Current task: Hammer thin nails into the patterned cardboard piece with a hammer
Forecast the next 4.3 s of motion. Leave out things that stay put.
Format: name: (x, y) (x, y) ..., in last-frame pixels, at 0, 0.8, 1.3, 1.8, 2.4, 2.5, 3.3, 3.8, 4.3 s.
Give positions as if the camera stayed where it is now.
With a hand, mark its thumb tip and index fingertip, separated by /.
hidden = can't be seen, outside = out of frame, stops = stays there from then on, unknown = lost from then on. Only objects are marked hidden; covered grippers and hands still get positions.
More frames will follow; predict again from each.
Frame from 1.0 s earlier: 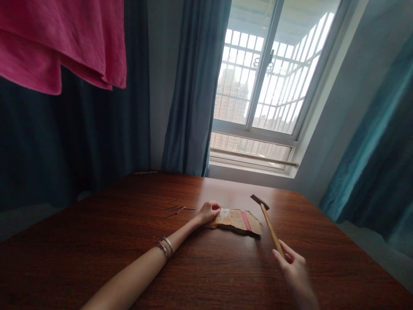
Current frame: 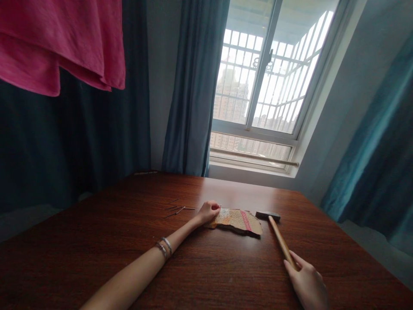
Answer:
wooden-handled hammer: (280, 239) (281, 243) (282, 249) stops
left hand: (219, 210)/(220, 211) (205, 198)/(208, 197) (171, 203)/(171, 204) (177, 200)/(176, 202) (218, 209)/(218, 210) (219, 210)/(220, 211) (217, 202)/(219, 200) (224, 206)/(224, 204) (224, 208)/(224, 208)
right hand: (289, 261)/(289, 254) (290, 265)/(291, 257) (297, 263)/(296, 255) (284, 251)/(281, 243) (223, 207)/(221, 206) (223, 207)/(220, 206) (225, 206)/(222, 207) (223, 208)/(221, 208) (225, 210)/(222, 211)

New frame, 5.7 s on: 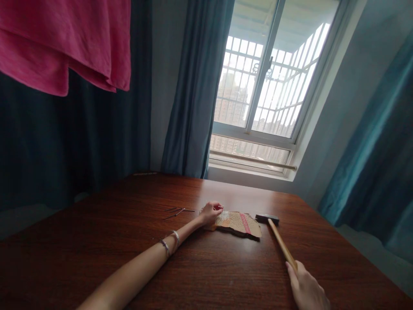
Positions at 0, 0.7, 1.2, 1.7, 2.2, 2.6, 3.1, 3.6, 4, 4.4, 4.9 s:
wooden-handled hammer: (283, 245) (245, 223) (242, 224) (241, 224) (241, 224) (241, 225) (260, 228) (279, 240) (278, 241) (279, 244) (280, 245)
left hand: (223, 211)/(223, 211) (222, 210)/(223, 211) (222, 211)/(223, 211) (222, 212)/(223, 212) (222, 212)/(222, 212) (222, 212)/(222, 213) (222, 212)/(222, 212) (222, 213)/(222, 212) (222, 212)/(222, 212) (223, 214)/(224, 203) (201, 197)/(204, 198)
right hand: (291, 267)/(290, 270) (256, 244)/(252, 245) (252, 246)/(248, 246) (252, 247)/(248, 248) (252, 247)/(247, 247) (251, 248)/(245, 247) (268, 251)/(272, 244) (288, 261)/(289, 258) (288, 262)/(289, 257) (288, 267)/(289, 260) (289, 270)/(289, 260)

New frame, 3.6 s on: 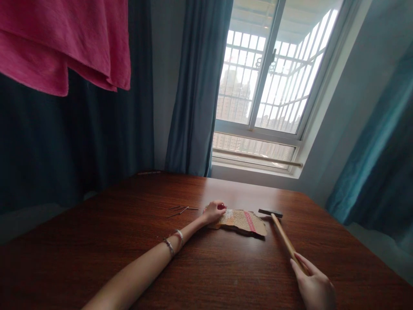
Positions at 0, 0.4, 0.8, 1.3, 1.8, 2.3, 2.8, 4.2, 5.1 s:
wooden-handled hammer: (285, 239) (284, 240) (285, 243) (286, 245) (289, 250) stops
thin metal nail: hidden hidden hidden hidden hidden (172, 208) (212, 198) (229, 209) (229, 210)
left hand: (226, 211)/(226, 210) (226, 210)/(226, 210) (227, 212)/(228, 201) (204, 195)/(207, 196) (172, 207)/(172, 209) (171, 207)/(171, 209) (211, 201)/(211, 203) (222, 203)/(225, 199) (230, 208)/(229, 207)
right hand: (295, 260)/(295, 257) (294, 261)/(295, 256) (294, 267)/(296, 259) (295, 269)/(295, 260) (300, 267)/(300, 260) (300, 263)/(297, 256) (232, 213)/(228, 210) (230, 206)/(227, 207) (230, 210)/(228, 211)

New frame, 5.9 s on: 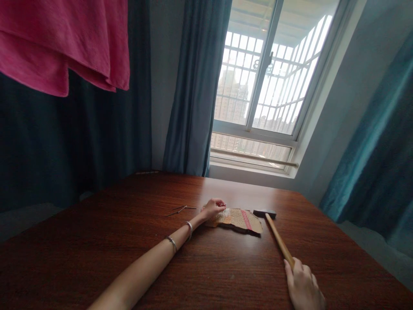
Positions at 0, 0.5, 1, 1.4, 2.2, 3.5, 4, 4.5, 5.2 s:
wooden-handled hammer: (281, 244) (270, 230) (248, 222) (245, 224) (245, 224) (246, 224) (266, 235) (284, 244) (285, 247)
right hand: (289, 265)/(292, 263) (278, 251)/(278, 248) (262, 246)/(256, 238) (258, 248)/(255, 240) (258, 247)/(254, 239) (262, 248)/(258, 239) unknown

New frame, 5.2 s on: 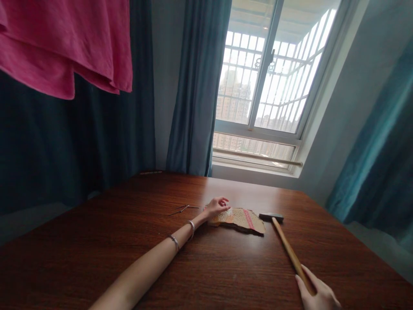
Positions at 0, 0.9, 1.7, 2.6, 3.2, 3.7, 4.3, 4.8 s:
thin metal nail: hidden hidden (184, 203) (233, 202) (229, 208) stops
left hand: (229, 208)/(229, 202) (178, 205)/(178, 205) (185, 203)/(185, 204) (221, 208)/(223, 203) (222, 204)/(223, 199) (230, 205)/(229, 202) (230, 206)/(230, 205) (230, 207)/(230, 206)
right hand: (302, 275)/(302, 269) (302, 279)/(302, 269) (300, 265)/(300, 254) (232, 205)/(230, 206) (230, 207)/(228, 208) (230, 207)/(228, 208) (229, 209)/(227, 210) (274, 228)/(273, 223)

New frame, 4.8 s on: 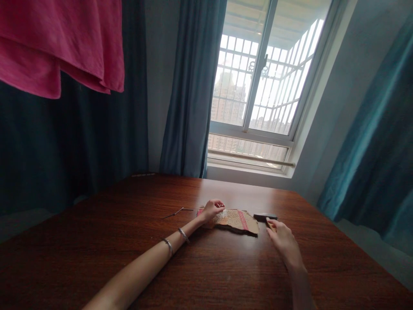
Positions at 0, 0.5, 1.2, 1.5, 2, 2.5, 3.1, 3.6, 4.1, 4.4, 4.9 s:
wooden-handled hammer: (281, 247) (283, 247) (248, 227) (244, 226) (243, 225) (243, 225) (242, 225) (242, 225) (250, 226) (274, 233) (286, 244)
right hand: (268, 229)/(267, 223) (293, 269)/(292, 270) (264, 249)/(258, 242) (257, 247)/(252, 240) (255, 247)/(251, 239) (255, 247)/(252, 241) (255, 247)/(251, 240) (254, 247)/(250, 239) (263, 251)/(263, 243) (284, 257)/(289, 255) (296, 268)/(295, 265)

